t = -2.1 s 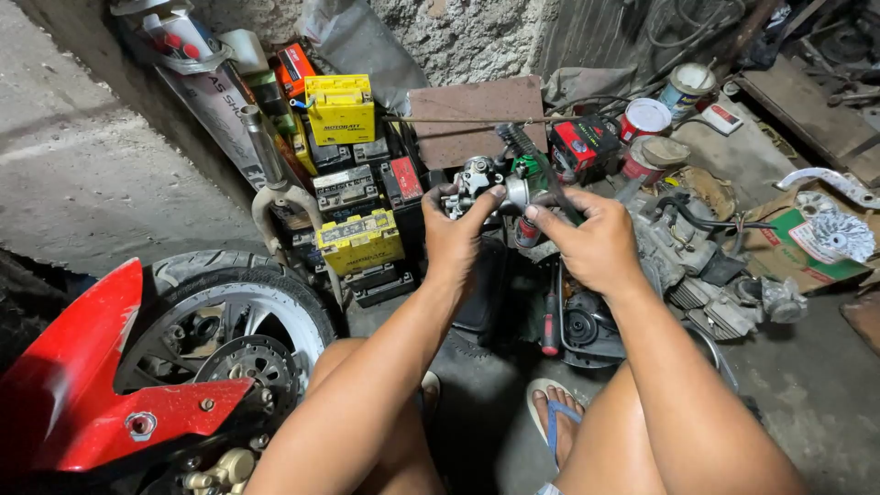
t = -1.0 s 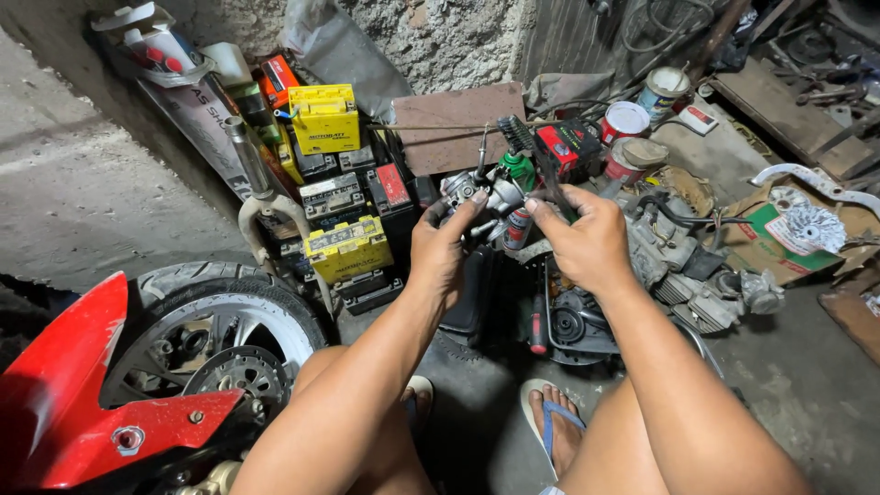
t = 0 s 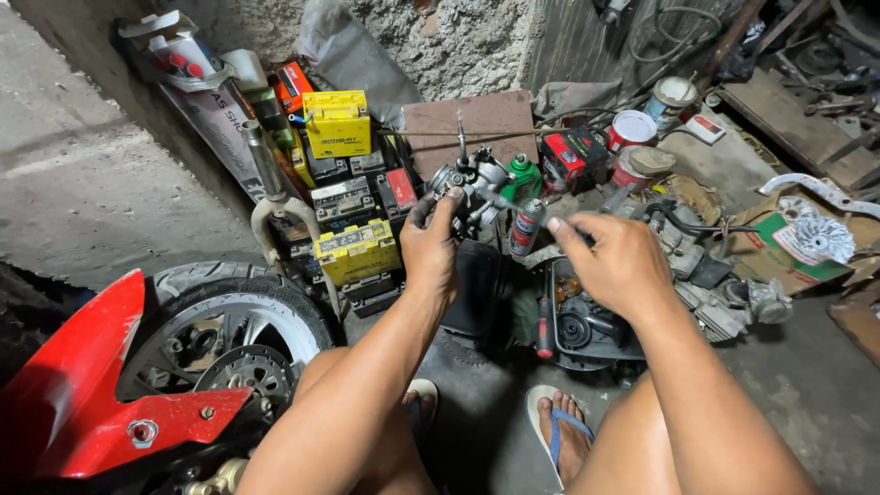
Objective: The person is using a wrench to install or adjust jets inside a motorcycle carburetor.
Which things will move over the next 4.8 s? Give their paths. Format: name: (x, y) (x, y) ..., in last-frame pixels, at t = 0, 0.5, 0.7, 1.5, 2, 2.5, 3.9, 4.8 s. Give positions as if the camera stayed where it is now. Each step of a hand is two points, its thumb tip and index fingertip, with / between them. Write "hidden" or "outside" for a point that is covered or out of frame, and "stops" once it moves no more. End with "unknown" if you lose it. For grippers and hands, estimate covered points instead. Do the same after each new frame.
silver metal carburetor: (466, 190) (466, 193) (468, 196) (458, 185) (485, 200) (478, 204) (482, 230) (482, 227)
small dark-handled wire brush: (523, 212) (530, 200) (532, 200) (556, 197) (559, 198) (568, 210) (546, 234) (546, 234)
left hand: (459, 189)/(439, 194) (461, 193)/(434, 197) (475, 195)/(441, 197) (470, 211)/(421, 162) (492, 237)/(458, 169) (480, 243)/(456, 173) (476, 278)/(487, 201) (477, 272)/(485, 191)
right hand: (564, 225)/(564, 232) (562, 217)/(569, 218) (560, 217)/(562, 216) (583, 216)/(580, 221) (584, 209)/(582, 206) (585, 223)/(585, 215) (574, 240)/(592, 229) (575, 237)/(582, 258)

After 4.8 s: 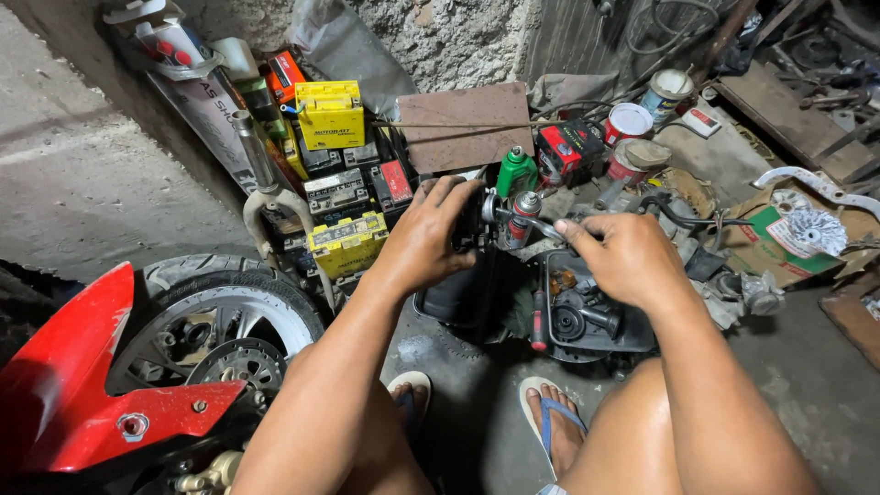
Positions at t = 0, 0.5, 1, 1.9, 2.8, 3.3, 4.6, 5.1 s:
silver metal carburetor: (476, 217) (464, 204) (462, 205) (464, 201) (449, 193) (443, 189) (445, 201) (429, 197)
small dark-handled wire brush: (540, 224) (526, 206) (516, 206) (520, 210) (509, 216) (530, 203) (505, 277) (516, 247)
left hand: (471, 263)/(479, 181) (478, 242)/(442, 137) (477, 236)/(438, 139) (483, 234)/(444, 138) (468, 224)/(419, 134) (464, 219)/(417, 134) (451, 238)/(418, 175) (438, 224)/(403, 176)
right hand: (569, 227)/(576, 249) (556, 217)/(564, 228) (545, 218)/(558, 228) (548, 215)/(556, 228) (544, 226)/(551, 241) (565, 218)/(572, 231) (517, 278)/(524, 269) (546, 253)/(554, 254)

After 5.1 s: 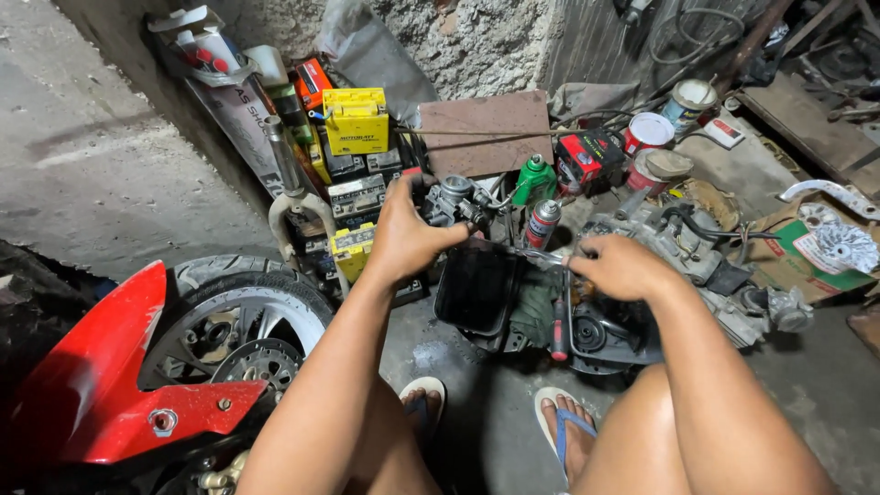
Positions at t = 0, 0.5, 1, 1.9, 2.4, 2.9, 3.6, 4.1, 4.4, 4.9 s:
silver metal carburetor: (455, 205) (456, 203) (466, 203) (468, 198) (469, 205) (474, 210) (477, 209) (465, 201) stops
small dark-handled wire brush: (539, 256) (549, 242) (560, 205) (539, 205) (540, 201) (532, 202) (541, 197) (531, 216) (536, 202) (537, 205)
left hand: (464, 232)/(430, 184) (454, 211)/(426, 200) (483, 230)/(440, 185) (489, 225)/(440, 180) (466, 190)/(451, 201) (474, 191)/(466, 206) (473, 188)/(465, 205) (461, 180)/(451, 198) (472, 184)/(452, 193) (461, 185)/(440, 195)
right hand: (570, 263)/(577, 264) (574, 254)/(589, 265) (586, 225)/(602, 237) (573, 223)/(585, 231) (568, 218)/(589, 213) (563, 214)/(576, 218) (570, 214)/(579, 228) (567, 232)/(578, 239) (564, 219)/(574, 221) (566, 230)/(575, 241)

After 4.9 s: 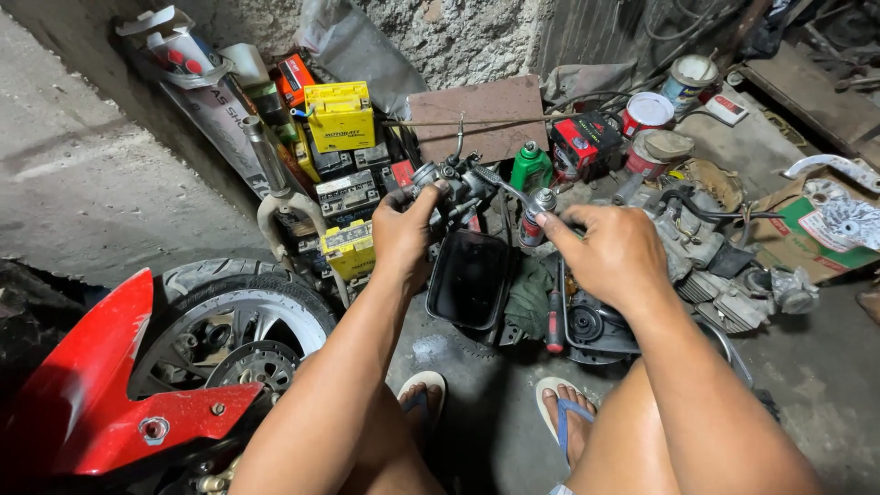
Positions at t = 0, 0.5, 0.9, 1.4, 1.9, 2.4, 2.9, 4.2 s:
silver metal carburetor: (451, 191) (455, 190) (457, 191) (453, 190) (445, 187) (441, 183) (426, 177) (453, 181)
left hand: (443, 180)/(424, 191) (447, 179)/(430, 193) (455, 180)/(441, 192) (448, 176)/(436, 190) (434, 168)/(432, 190) (425, 163)/(431, 186) (394, 160)/(415, 180) (435, 170)/(431, 178)
right hand: (551, 223)/(563, 233) (543, 225)/(554, 233) (542, 221)/(550, 230) (540, 223)/(552, 232) (534, 230)/(544, 239) (533, 227)/(543, 230) (540, 235)/(547, 246) (540, 227)/(535, 233)

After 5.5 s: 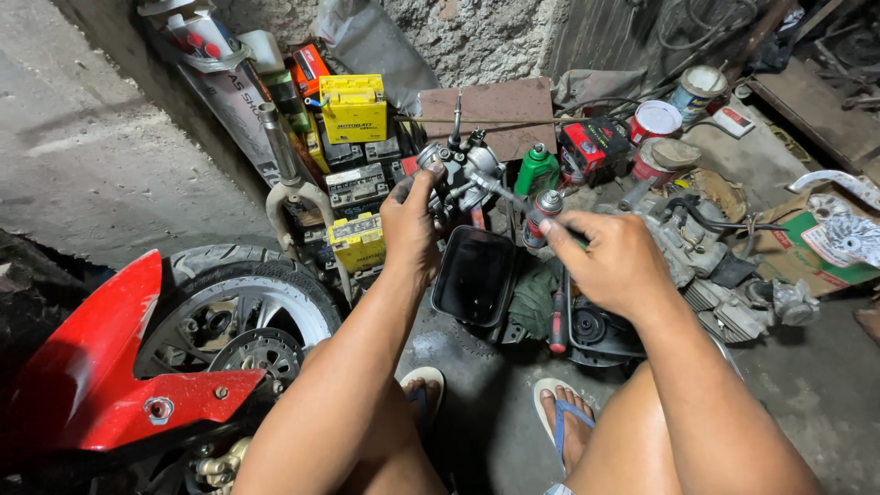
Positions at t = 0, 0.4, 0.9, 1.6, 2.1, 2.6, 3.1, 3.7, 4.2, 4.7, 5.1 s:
silver metal carburetor: (459, 175) (460, 173) (454, 171) (449, 169) (427, 167) (418, 168) (443, 173) (458, 178) (471, 192) (467, 196) (466, 203)
small dark-handled wire brush: (521, 205) (518, 220) (517, 217) (507, 223) (524, 205) (545, 241) (514, 286) (512, 286) (509, 274) (512, 289) (515, 287)
left hand: (446, 164)/(437, 173) (443, 166)/(434, 174) (435, 162)/(424, 173) (429, 157)/(428, 173) (394, 169)/(425, 172) (382, 159)/(423, 159) (415, 160)/(453, 173) (423, 178)/(467, 179) (437, 181)/(480, 187) (434, 185)/(474, 187) (435, 194)/(476, 197)
right hand: (551, 230)/(550, 241) (543, 238)/(543, 241) (547, 235)/(545, 244) (541, 244)/(544, 242) (563, 236)/(565, 237) (555, 260)/(562, 250) (529, 296)/(534, 298) (523, 291)/(535, 293) (517, 282)/(530, 280) (519, 292)/(525, 282) (519, 290)/(526, 273)

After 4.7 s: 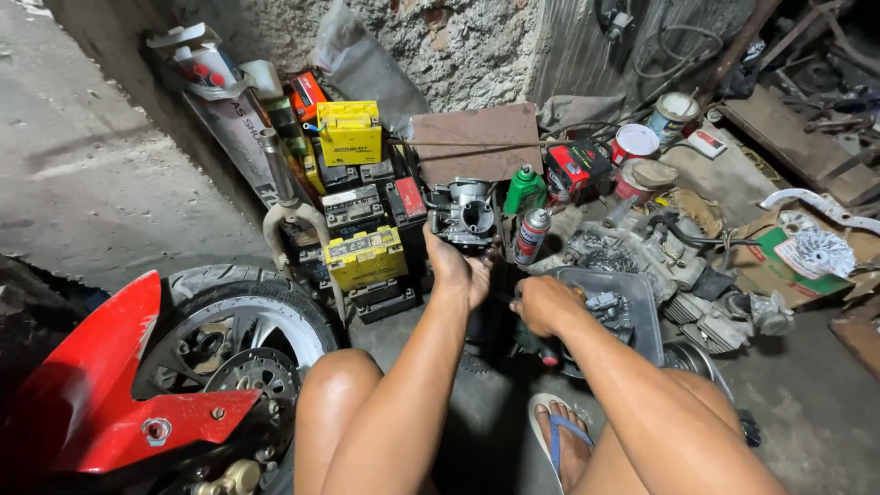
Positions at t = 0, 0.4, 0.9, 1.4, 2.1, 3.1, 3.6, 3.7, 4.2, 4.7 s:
small dark-handled wire brush: (509, 301) (512, 300) (538, 257) (535, 243) (526, 245) (536, 242) (540, 250) (535, 254) (556, 223) (545, 245)
left hand: (434, 203)/(471, 205) (435, 212)/(473, 214) (417, 205)/(457, 208) (433, 194)/(462, 204) (436, 194)/(457, 215) (454, 206)/(440, 218) (457, 203)/(446, 217) (451, 207)/(454, 219) (423, 203)/(466, 214) (425, 200)/(464, 215)
right hand: (516, 304)/(521, 295) (516, 302)/(522, 286) (544, 266)/(550, 263) (556, 259)/(559, 249) (541, 262)/(546, 259) (563, 246)/(570, 249) (565, 249)/(571, 277) (566, 254)/(568, 288) (581, 233)/(581, 261) (556, 253)/(559, 243)

